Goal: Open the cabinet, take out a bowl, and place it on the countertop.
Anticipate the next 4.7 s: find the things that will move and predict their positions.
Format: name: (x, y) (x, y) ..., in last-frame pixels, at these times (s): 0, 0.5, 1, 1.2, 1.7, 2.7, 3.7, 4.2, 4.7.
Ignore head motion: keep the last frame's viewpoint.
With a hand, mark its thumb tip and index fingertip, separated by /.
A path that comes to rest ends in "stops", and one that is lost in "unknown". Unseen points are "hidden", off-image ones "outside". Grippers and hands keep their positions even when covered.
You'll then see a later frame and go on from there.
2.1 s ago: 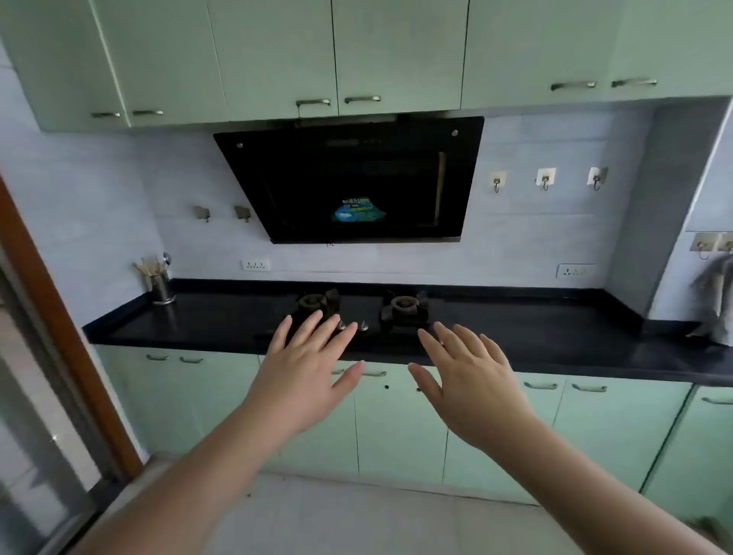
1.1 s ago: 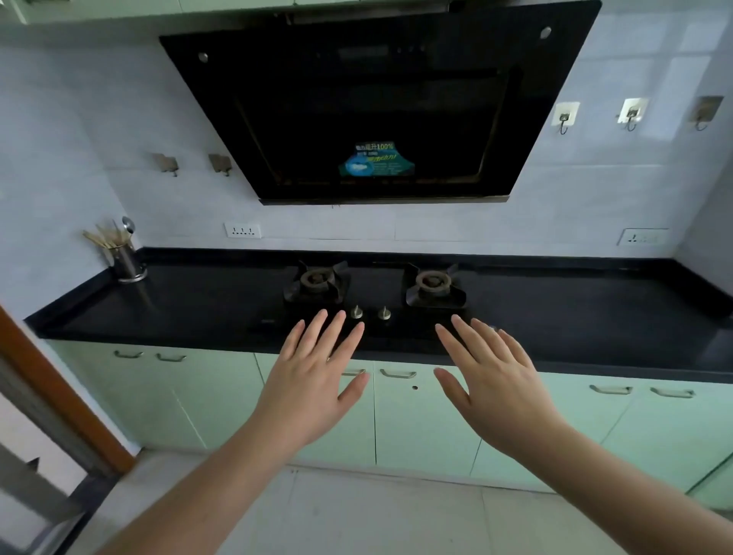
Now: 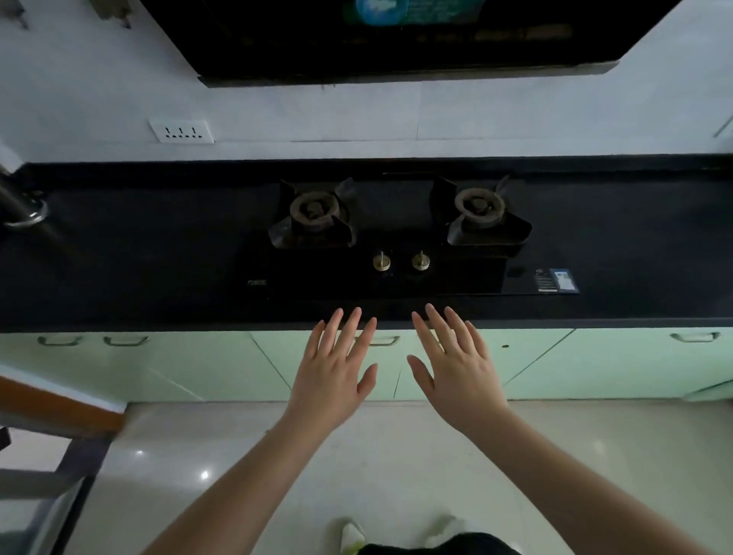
pale green cabinet door: (334, 368) (334, 368) (334, 368) (336, 370) (330, 382) (306, 398) (288, 415) (257, 424) (253, 420)
pale green cabinet door: (475, 366) (475, 366) (475, 366) (475, 366) (480, 370) (523, 413) (556, 427) stops
left hand: (374, 364)/(367, 322) (393, 375)/(385, 347) (401, 363)/(386, 336) (400, 361)/(385, 338) (390, 394)/(378, 382) (361, 451)/(349, 413) (300, 517)/(293, 496) outside/(214, 522) (260, 502)/(260, 479)
right hand: (411, 356)/(419, 317) (423, 363)/(426, 334) (422, 358)/(431, 336) (420, 350)/(431, 336) (430, 389)/(442, 376) (537, 488)/(557, 451) (469, 497)/(474, 454) (357, 513)/(364, 462) (355, 495)/(364, 448)

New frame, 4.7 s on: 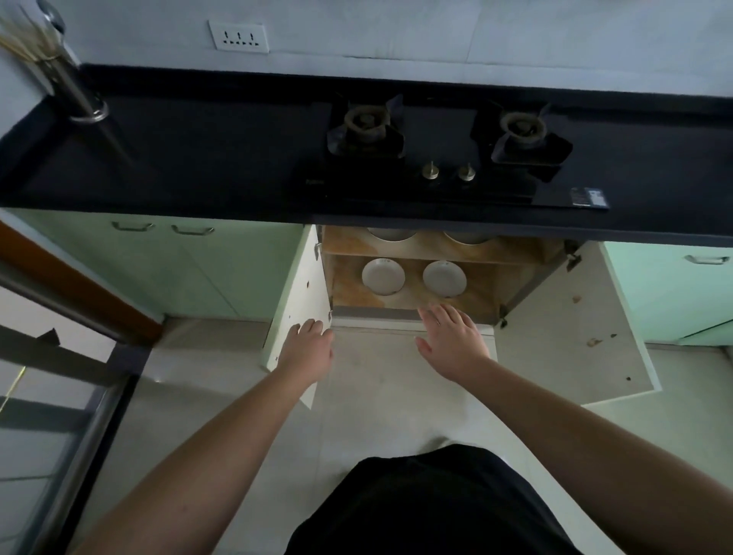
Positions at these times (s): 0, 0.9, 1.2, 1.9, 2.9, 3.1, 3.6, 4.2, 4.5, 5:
pale green cabinet door: (302, 311) (314, 291) stops
white shallow bowl with 'Life' print: (392, 233) (392, 233) (392, 233) (392, 233) (392, 233) (394, 234) (393, 243) (396, 248) (395, 248) (395, 256)
left hand: (330, 346)/(326, 333) (399, 279)/(382, 256) (394, 274)/(382, 254) (387, 258)/(376, 244) (393, 251)/(387, 235) (391, 251)/(386, 238) (380, 246)/(386, 253) (362, 240)/(361, 241) (359, 232)/(361, 236) (353, 240)/(361, 244)
right hand: (416, 333)/(422, 303) (422, 279)/(429, 254) (408, 272)/(416, 250) (405, 260)/(409, 248) (405, 264)/(408, 254) (406, 263)/(408, 255) (420, 242)/(425, 236) (433, 238)/(426, 238) (435, 238)/(423, 244) (433, 240)/(420, 246)

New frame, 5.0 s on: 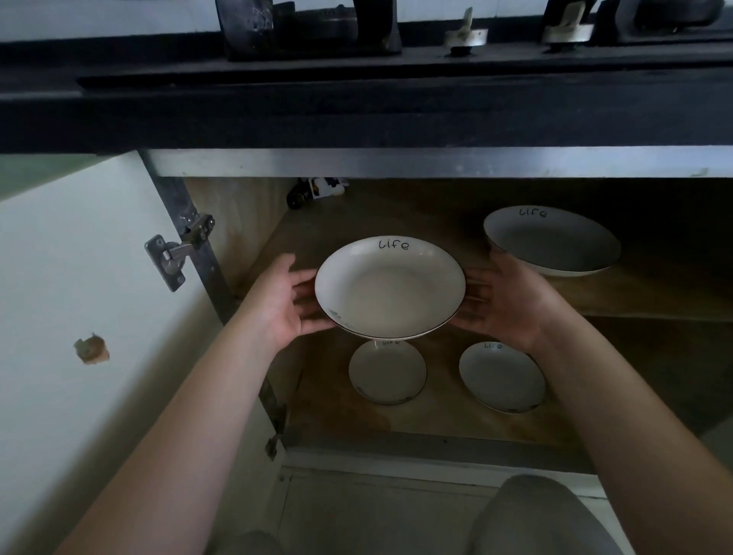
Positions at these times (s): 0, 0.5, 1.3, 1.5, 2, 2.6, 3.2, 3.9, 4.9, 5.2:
white shallow bowl with 'Life' print: (391, 287) (411, 304) hidden hidden hidden hidden hidden hidden hidden outside
left hand: (293, 255)/(319, 273) (285, 275)/(328, 281) outside unknown
right hand: (484, 250)/(453, 272) (520, 283)/(487, 287) unknown

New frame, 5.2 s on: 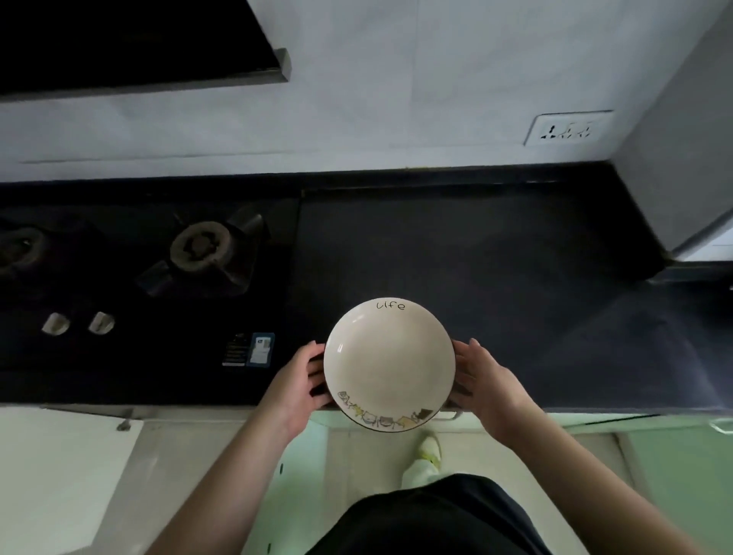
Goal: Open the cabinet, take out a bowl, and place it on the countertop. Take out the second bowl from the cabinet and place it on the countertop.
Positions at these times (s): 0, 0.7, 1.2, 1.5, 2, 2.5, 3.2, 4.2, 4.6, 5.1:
white shallow bowl with 'Life' print: (389, 364) (376, 315) (371, 307) (370, 307) (369, 294) (364, 241) (360, 211) stops
left hand: (316, 343)/(333, 345) (313, 297)/(326, 303) (306, 288)/(323, 294) (304, 299)/(316, 304) (303, 301)/(318, 301) (307, 240)/(321, 247) (306, 209)/(321, 218) (316, 303)/(317, 282) (334, 339)/(326, 305) (367, 441)/(337, 390)
right hand: (468, 341)/(442, 346) (436, 293)/(419, 300) (428, 288)/(411, 295) (435, 293)/(418, 300) (435, 292)/(415, 298) (425, 239)/(414, 248) (416, 208)/(409, 218) (380, 297)/(390, 284) (382, 337)/(392, 304) (443, 423)/(450, 372)

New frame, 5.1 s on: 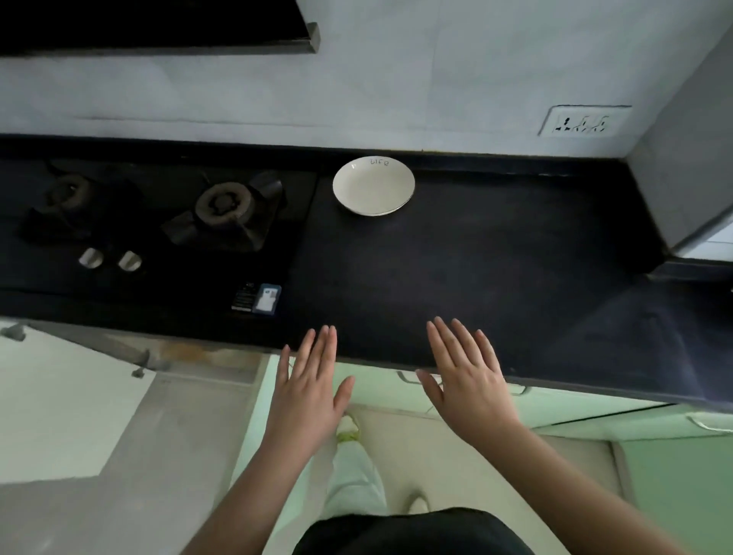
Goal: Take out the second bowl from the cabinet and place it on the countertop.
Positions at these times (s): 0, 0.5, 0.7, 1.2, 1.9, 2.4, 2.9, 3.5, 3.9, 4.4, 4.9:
left hand: (349, 376)/(328, 330) (229, 524)/(206, 468) outside outside outside outside outside outside outside outside (67, 395)/(87, 361)
right hand: (420, 367)/(435, 328) (319, 492)/(330, 413) outside/(244, 489) outside outside outside outside outside outside outside/(7, 387) (59, 390)/(101, 361)

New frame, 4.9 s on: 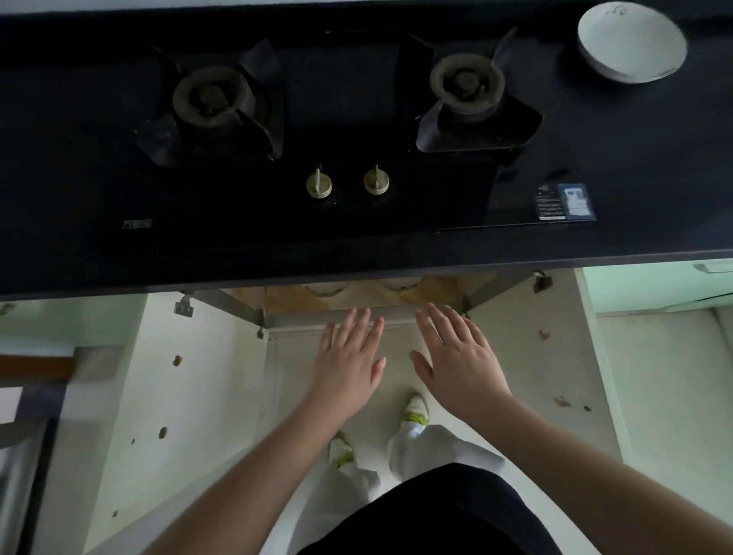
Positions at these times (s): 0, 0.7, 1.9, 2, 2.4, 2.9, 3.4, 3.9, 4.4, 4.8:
white shallow bowl with 'Life' print: (411, 238) (411, 238) (411, 238) (411, 238) (405, 233) (399, 241) (394, 244) (392, 249) (386, 268) (373, 282)
left hand: (385, 355)/(378, 313) (380, 314)/(373, 289) (376, 287)/(373, 273) (379, 285)/(374, 274) (380, 258)/(378, 236) (380, 265)/(378, 255) (335, 241)/(342, 225) (328, 240)/(347, 239) (327, 255)/(347, 259) (306, 269)/(331, 268)
right hand: (412, 348)/(421, 306) (399, 305)/(406, 280) (400, 289)/(404, 272) (402, 288)/(403, 272) (415, 274)/(418, 254) (409, 277)/(410, 263) (451, 255)/(444, 243) (453, 256)/(436, 247) (447, 268)/(428, 263) (431, 274)/(409, 273)

